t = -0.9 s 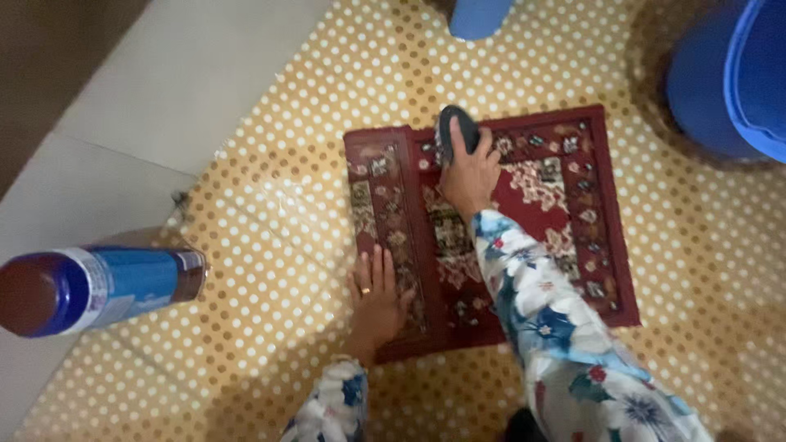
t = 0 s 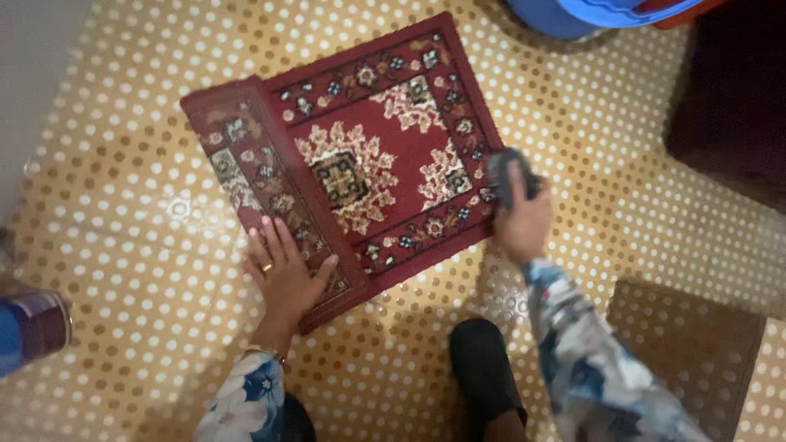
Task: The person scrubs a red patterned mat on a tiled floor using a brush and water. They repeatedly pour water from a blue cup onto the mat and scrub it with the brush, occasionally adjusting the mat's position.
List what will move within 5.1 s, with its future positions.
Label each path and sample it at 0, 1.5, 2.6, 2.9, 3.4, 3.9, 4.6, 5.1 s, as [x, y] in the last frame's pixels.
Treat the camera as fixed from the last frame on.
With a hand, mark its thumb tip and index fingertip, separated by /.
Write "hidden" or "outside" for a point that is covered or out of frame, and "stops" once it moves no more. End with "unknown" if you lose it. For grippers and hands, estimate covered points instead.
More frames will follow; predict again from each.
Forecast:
red patterned mat: [352, 169] [370, 160] [363, 160] [351, 162] [362, 171] [367, 164] [375, 157] [390, 167]
dark oval scrub brush: [510, 179] [383, 46] [479, 9] [409, 38] [487, 223] [365, 111] [370, 246] [423, 211]
left hand: [337, 258]/[277, 220] [353, 274]/[279, 216] [346, 277]/[273, 215] [345, 279]/[270, 221] [342, 284]/[271, 219] [336, 285]/[270, 240] [330, 297]/[278, 261] [360, 254]/[308, 243]
right hand: [503, 196]/[513, 157] [392, 84]/[393, 38] [469, 42]/outside [435, 70]/[415, 15] [520, 229]/[476, 209] [391, 132]/[365, 92] [409, 249]/[358, 239] [441, 246]/[427, 198]

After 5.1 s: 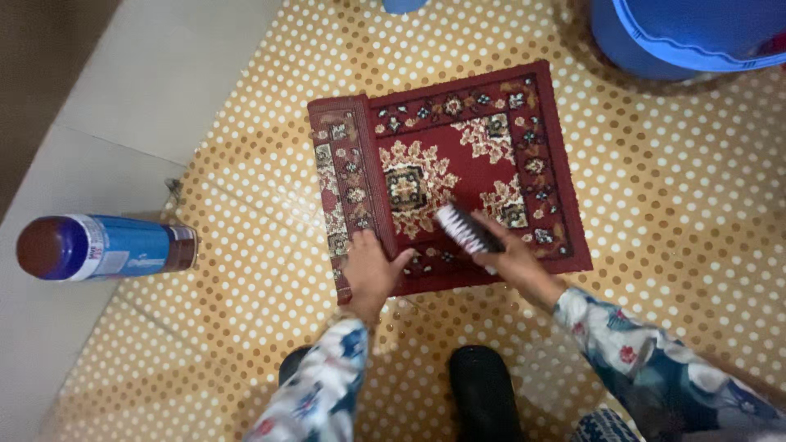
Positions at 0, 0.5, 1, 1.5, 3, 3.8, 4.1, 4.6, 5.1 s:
red patterned mat: [448, 187] [466, 185] [472, 189] [464, 180] [451, 175] [467, 182] [460, 191] [488, 181] [491, 189]
dark oval scrub brush: [469, 231] [518, 225] [493, 153] [408, 87] [511, 131] [639, 190] [636, 212] stops
left hand: [404, 257]/[363, 237] [417, 229]/[408, 227] [426, 251]/[382, 216] [419, 258]/[377, 224] [430, 259]/[376, 214] [423, 249]/[378, 211] [416, 246]/[373, 212] [468, 242]/[445, 196] [438, 173]/[434, 165]
right hand: [478, 267]/[476, 220] [521, 249]/[524, 211] [479, 185]/[505, 127] [411, 120]/[402, 80] [505, 128]/[530, 128] [574, 190]/[598, 156] [447, 208]/[465, 204] [553, 199]/[562, 193] [535, 174]/[537, 166]

